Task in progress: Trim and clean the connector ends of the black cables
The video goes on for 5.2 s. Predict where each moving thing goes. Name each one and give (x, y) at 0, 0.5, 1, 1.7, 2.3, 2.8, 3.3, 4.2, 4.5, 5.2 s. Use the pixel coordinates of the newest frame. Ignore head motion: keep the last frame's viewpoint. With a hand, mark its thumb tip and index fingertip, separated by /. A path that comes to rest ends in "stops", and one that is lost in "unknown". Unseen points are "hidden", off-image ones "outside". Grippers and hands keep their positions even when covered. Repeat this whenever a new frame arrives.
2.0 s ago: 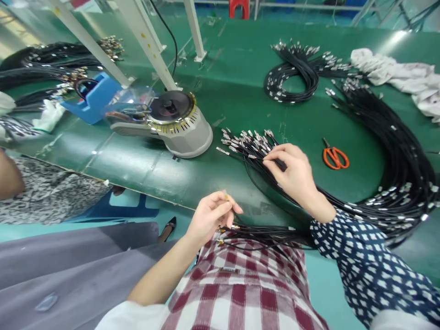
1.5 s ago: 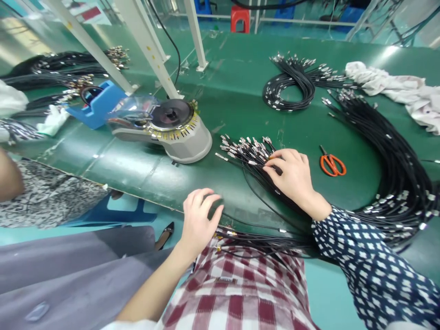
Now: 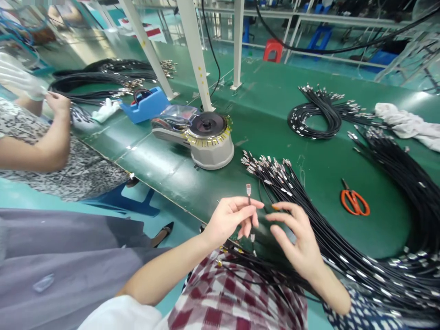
black cable with metal connectors: (253, 240) (249, 259) (251, 258) (251, 261) (253, 259) (251, 259) (250, 257) (247, 256) (251, 259) hidden
small piece of yellow tape: (276, 206) (255, 195) (259, 211) (251, 211) (250, 211) (250, 209) (250, 210) (252, 215) hidden hidden
left hand: (258, 205)/(264, 206) (258, 217)/(255, 217) (254, 216)/(252, 208) (253, 217)/(252, 202) (254, 216)/(254, 204) (252, 212)/(247, 210) (255, 215)/(246, 211) (259, 222)/(250, 222) (261, 228)/(257, 231) (213, 221)/(198, 235)
right hand: (270, 226)/(265, 220) (256, 202)/(254, 205) (262, 213)/(267, 204) (256, 211)/(266, 209) (253, 211)/(264, 210) (255, 210)/(265, 214) (255, 209)/(254, 213) (254, 216)/(255, 220) (256, 223)/(255, 222) (268, 213)/(268, 217)

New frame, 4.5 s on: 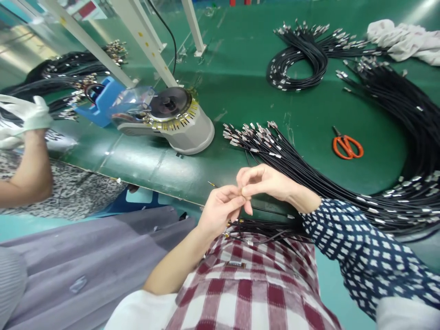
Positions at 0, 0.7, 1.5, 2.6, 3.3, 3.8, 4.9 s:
black cable with metal connectors: hidden (262, 184) (260, 214) (248, 208) (248, 219) (249, 222) (243, 230)
small piece of yellow tape: hidden hidden hidden (192, 90) (249, 179) (255, 184) (259, 175)
left hand: (248, 195)/(246, 199) (206, 201)/(194, 217) (228, 182)/(232, 182) (223, 176)/(231, 183) (247, 180)/(244, 179) (248, 181)/(245, 182) (246, 183)/(245, 169)
right hand: (241, 192)/(242, 191) (260, 180)/(261, 184) (225, 164)/(227, 167) (188, 83)/(190, 82) (269, 176)/(251, 178) (271, 182)/(254, 182) (257, 182)/(258, 186)

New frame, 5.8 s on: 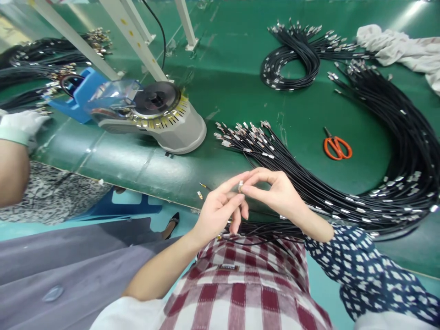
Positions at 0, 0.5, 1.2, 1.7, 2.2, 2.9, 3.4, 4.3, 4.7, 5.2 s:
black cable with metal connectors: (242, 231) (238, 231) (234, 230) (233, 231) (232, 230) (235, 231) (235, 232) (226, 226) (223, 223) (233, 211)
small piece of yellow tape: (242, 186) (240, 185) (237, 184) (235, 184) (233, 182) (232, 183) (231, 180) (213, 170) (218, 170) hidden
left hand: (244, 193)/(246, 172) (244, 194)/(237, 196) (241, 191)/(237, 193) (239, 189)/(235, 191) (235, 188)/(237, 189) (236, 188)/(238, 188) (237, 194)/(237, 197) (222, 190)/(236, 194) (227, 189)/(234, 197) (212, 185)/(217, 191)
right hand: (241, 188)/(243, 191) (242, 186)/(244, 189) (241, 184)/(240, 186) (240, 183)/(240, 185) (236, 181)/(235, 184) (235, 181)/(234, 183) (231, 191)/(232, 192) (216, 184)/(218, 191) (220, 184)/(223, 188) (246, 165)/(247, 163)

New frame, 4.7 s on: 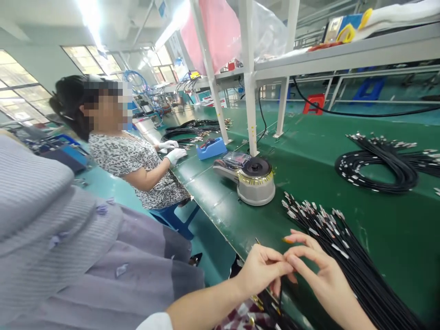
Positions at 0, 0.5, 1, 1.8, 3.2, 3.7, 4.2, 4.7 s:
black cable with metal connectors: (280, 301) (290, 295) (294, 297) hidden (287, 300) (291, 310) (282, 300) (279, 301)
small piece of yellow tape: (287, 240) hidden hidden hidden hidden hidden (279, 224) (274, 226)
left hand: (294, 264)/(295, 279) (276, 251)/(275, 259) (289, 284)/(283, 275) unknown
right hand: (288, 255)/(286, 261) (313, 250)/(312, 247) (328, 259)/(329, 257) (324, 268)/(329, 270) (309, 321)/(308, 309) (283, 237)/(284, 243) (280, 233)/(280, 244) (277, 237)/(276, 242)

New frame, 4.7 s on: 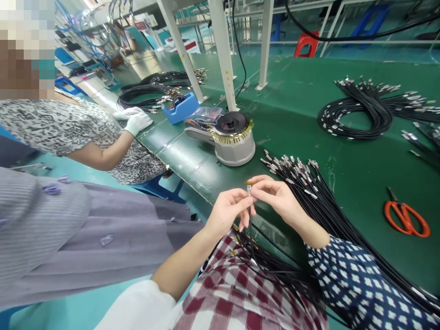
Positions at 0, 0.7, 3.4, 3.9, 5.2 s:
black cable with metal connectors: (252, 243) (259, 236) hidden hidden (251, 225)
small piece of yellow tape: (250, 182) (252, 177) hidden hidden (255, 159)
left hand: (255, 196)/(254, 201) (255, 194)/(252, 199) (207, 182)/(213, 174) (210, 179)/(224, 183) (236, 190)/(239, 184)
right hand: (252, 191)/(252, 195) (256, 185)/(254, 191) (184, 138)/(173, 164) (193, 139)/(185, 162) (272, 124)/(254, 150)

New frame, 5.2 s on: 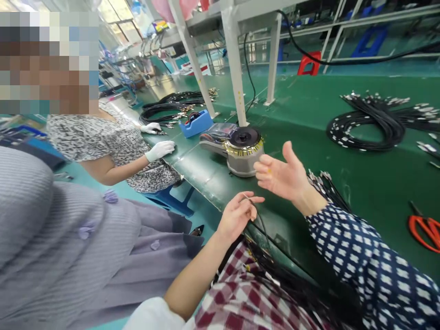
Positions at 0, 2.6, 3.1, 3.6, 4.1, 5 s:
black cable with metal connectors: (267, 237) (273, 247) (292, 300) (291, 300) (294, 304) (293, 306)
small piece of yellow tape: (269, 171) hidden (305, 204) (288, 222) (286, 223) (284, 222)
left hand: (251, 201)/(252, 195) (276, 205)/(269, 209) (293, 222)/(287, 226) (290, 227)/(281, 231) stops
right hand: (284, 139)/(268, 163) (297, 219)/(292, 206) (317, 215)/(309, 216) (292, 222)/(301, 221) (290, 222)/(300, 222) (287, 220)/(297, 223)

